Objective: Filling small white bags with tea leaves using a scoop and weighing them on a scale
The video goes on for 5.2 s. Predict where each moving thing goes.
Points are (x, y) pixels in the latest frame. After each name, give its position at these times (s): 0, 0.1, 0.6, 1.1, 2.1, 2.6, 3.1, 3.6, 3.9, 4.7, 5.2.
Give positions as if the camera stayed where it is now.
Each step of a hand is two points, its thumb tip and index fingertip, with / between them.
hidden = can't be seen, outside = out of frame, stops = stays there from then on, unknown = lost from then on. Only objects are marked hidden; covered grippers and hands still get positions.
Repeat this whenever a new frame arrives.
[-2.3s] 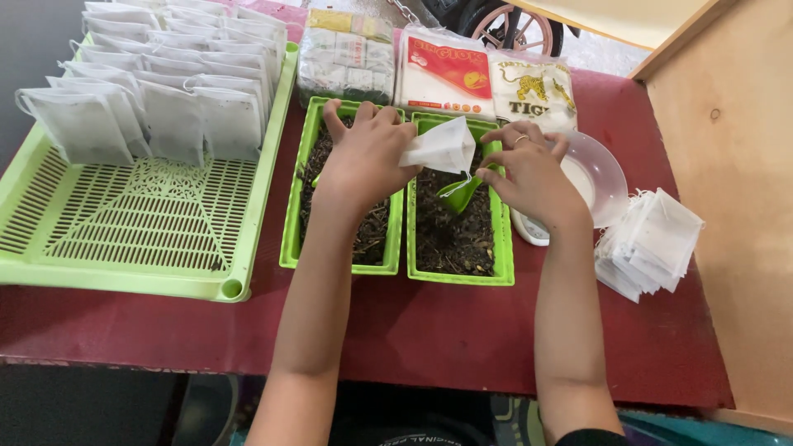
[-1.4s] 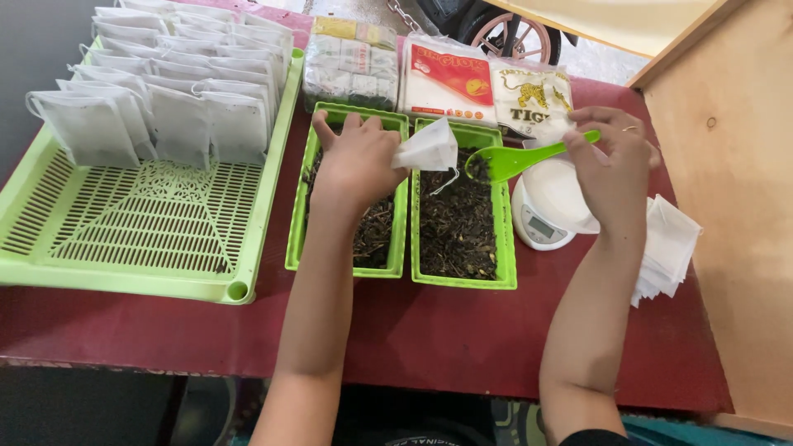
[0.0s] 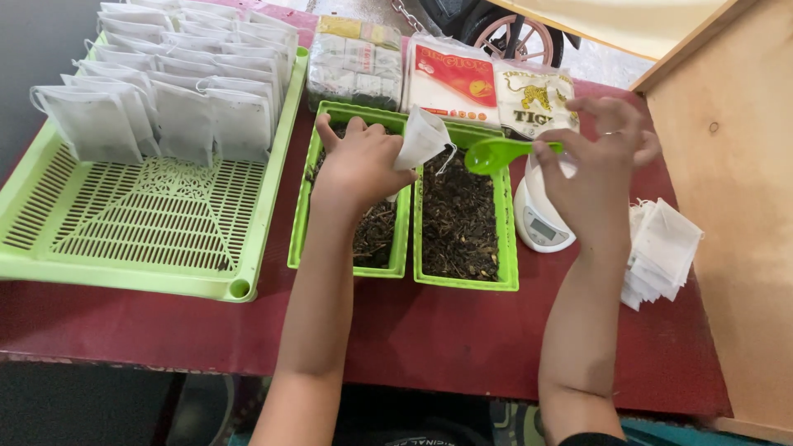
white drawstring tea bag: (423, 138) (422, 138) (426, 142) (427, 142) (427, 143) (428, 143) (427, 144) (424, 151) (448, 164) (429, 146) (440, 136)
green plastic scoop: (504, 152) (498, 168) (464, 191) (474, 185) (477, 180) (470, 178) (478, 176) (521, 144) (517, 143) (525, 125) (468, 188)
left hand: (414, 171)/(391, 167) (411, 174)/(391, 157) (415, 176)/(395, 160) (415, 176)/(395, 162) (415, 176)/(398, 159) (415, 178)/(398, 160) (414, 178)/(397, 161) (400, 176)/(388, 173) (427, 194)/(413, 186) (418, 176)/(400, 167) (427, 168)/(411, 150)
right hand: (535, 143)/(538, 143) (521, 155)/(527, 154) (482, 180)/(483, 178) (496, 164)/(498, 167) (499, 162)/(500, 165) (487, 164)/(489, 162) (500, 153)/(503, 158) (580, 128)/(574, 131) (564, 128)/(559, 134) (575, 116)/(572, 122) (503, 170)/(509, 164)

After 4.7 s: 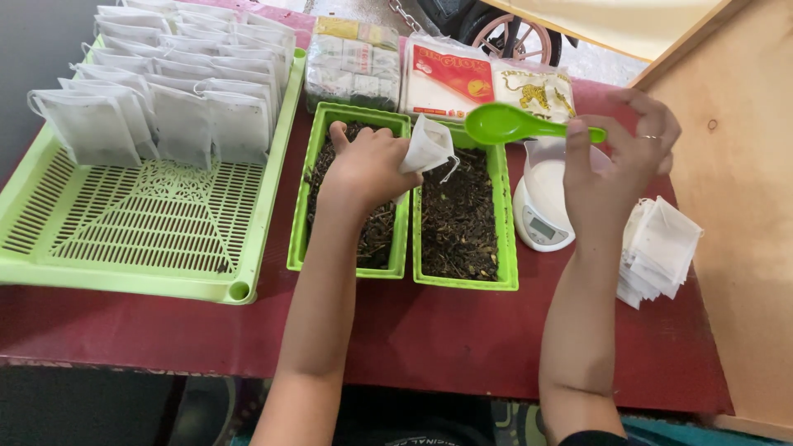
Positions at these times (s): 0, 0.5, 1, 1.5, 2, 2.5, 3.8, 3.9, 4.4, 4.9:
white drawstring tea bag: (428, 146) (438, 137) (474, 144) (484, 150) (493, 166) (504, 116) (511, 128) (517, 133) (506, 141) (498, 139)
green plastic scoop: (523, 125) (467, 188) (471, 198) stops
left hand: (417, 176)/(399, 167) (426, 168)/(410, 150) (462, 177)/(447, 154) (476, 175)/(465, 141) (479, 158)/(478, 145) (493, 167)/(481, 156) (480, 180)/(469, 166) (487, 188)/(477, 168) (482, 190)/(476, 173) (479, 182)/(463, 165)
right hand: (573, 115)/(570, 121) (502, 170)/(508, 164) (470, 160)/(479, 150) (512, 145)/(518, 153) (498, 152)/(504, 144) (501, 170)/(498, 143) (497, 169)/(498, 159) (499, 162)/(500, 152) (491, 171)/(495, 167) (497, 156)/(507, 161)

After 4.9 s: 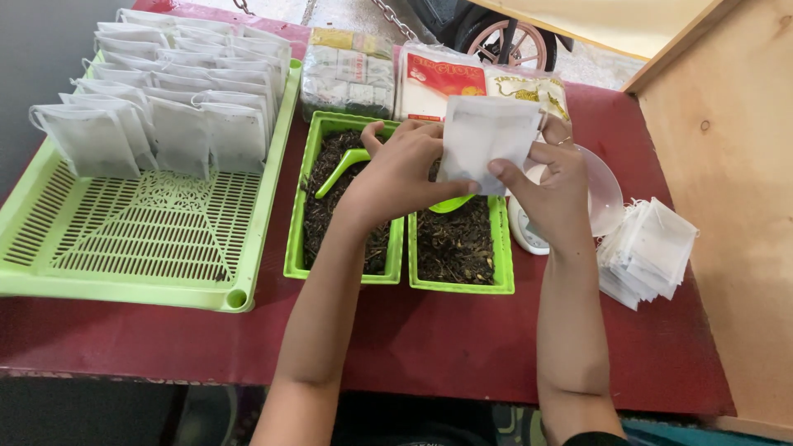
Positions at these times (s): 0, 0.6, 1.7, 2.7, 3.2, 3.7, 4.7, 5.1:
white drawstring tea bag: (487, 144) (502, 135) (493, 165) (452, 149) (465, 168) (476, 170) (466, 192) (462, 188)
left hand: (470, 186)/(454, 170) (483, 193)/(469, 173) (474, 192)/(462, 188) (437, 140)/(440, 126) (455, 158)/(461, 140) (471, 162)/(468, 143) (476, 174)/(468, 162) (464, 163)/(456, 159)
right hand: (486, 160)/(496, 165) (489, 164)/(497, 156) (502, 158)/(498, 131) (568, 125)/(548, 123) (489, 163)/(492, 147) (478, 171)/(498, 163) (486, 168)/(492, 161) (492, 161)/(495, 156)

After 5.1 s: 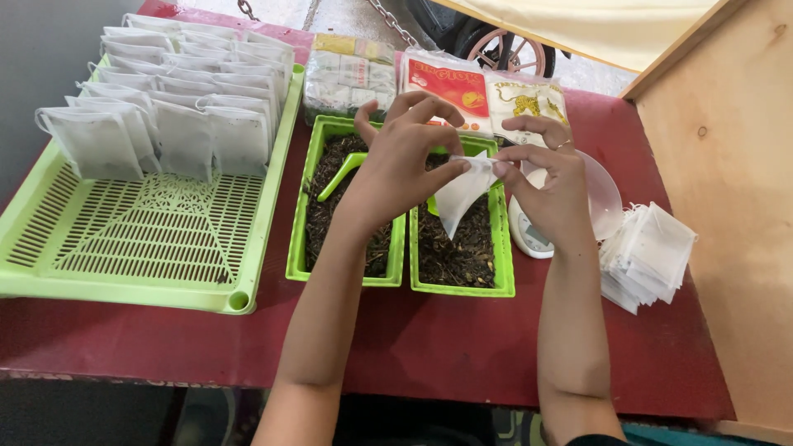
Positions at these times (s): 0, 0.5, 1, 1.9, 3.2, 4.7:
white drawstring tea bag: (463, 191) (487, 176) (482, 176) (455, 158) (454, 163) (449, 176)
green plastic scoop: (434, 206) hidden hidden (461, 198) (456, 198) (515, 154)
left hand: (465, 166)/(458, 162) (469, 212)/(463, 179) (493, 213)/(469, 162) (424, 189)/(413, 168) (432, 195)/(413, 174) (425, 214)/(406, 199)
right hand: (493, 165)/(496, 160) (524, 166)/(523, 157) (507, 158)/(514, 155) (496, 188)/(502, 183) (479, 188)/(479, 185) (559, 136)/(548, 140)

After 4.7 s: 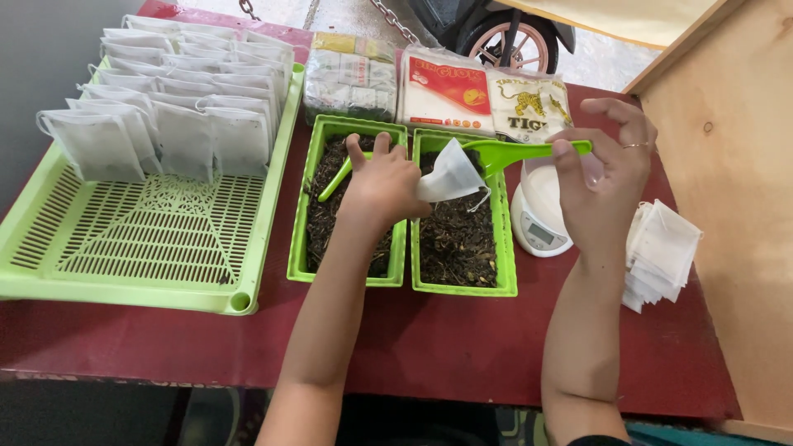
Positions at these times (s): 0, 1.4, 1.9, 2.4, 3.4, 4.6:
white drawstring tea bag: (450, 175) (438, 142) (471, 146) (485, 143) (491, 124) (496, 154)
green plastic scoop: (517, 152) (463, 199) stops
left hand: (426, 213)/(407, 198) (429, 179)/(409, 166) (461, 195)/(444, 157) (465, 191)/(453, 162) (453, 179)/(457, 171) (472, 200)/(457, 168)
right hand: (561, 134)/(550, 138) (491, 175)/(497, 161) (477, 165)/(489, 164) (504, 157)/(507, 151) (473, 171)/(482, 152) (519, 152)/(516, 130)

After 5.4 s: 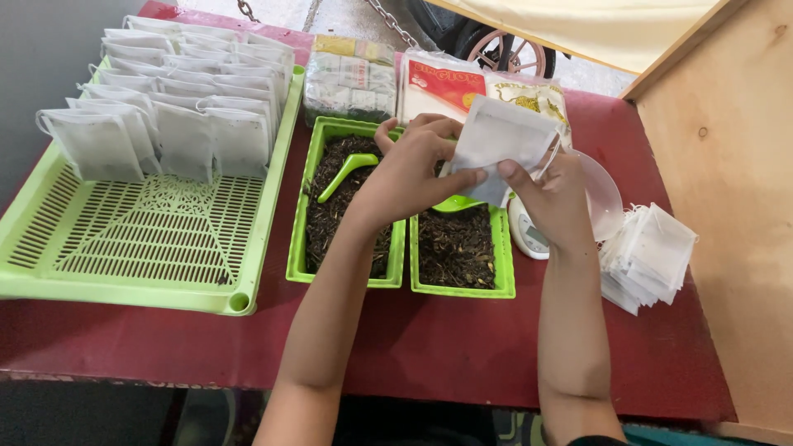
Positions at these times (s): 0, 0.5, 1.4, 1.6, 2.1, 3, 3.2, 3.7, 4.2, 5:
white drawstring tea bag: (502, 147) (492, 157) (483, 166) (478, 161) (461, 151) (505, 127) (551, 126) (606, 152) (589, 164) (585, 160)
left hand: (484, 178)/(472, 175) (472, 174)/(467, 163) (461, 156)/(453, 157) (451, 148)/(452, 155) (434, 135)/(436, 133) (480, 105)/(481, 111) (534, 101)/(531, 107) (584, 127)/(581, 132) (568, 142)/(574, 148) (545, 133)/(544, 135)
right hand: (490, 164)/(491, 162) (482, 175)/(486, 162) (498, 156)/(501, 151) (509, 148)/(501, 143) (495, 144)/(502, 143) (538, 121)/(539, 120) (586, 122)/(590, 119) (643, 150)/(642, 152) (625, 167)/(621, 166) (647, 187)/(639, 183)

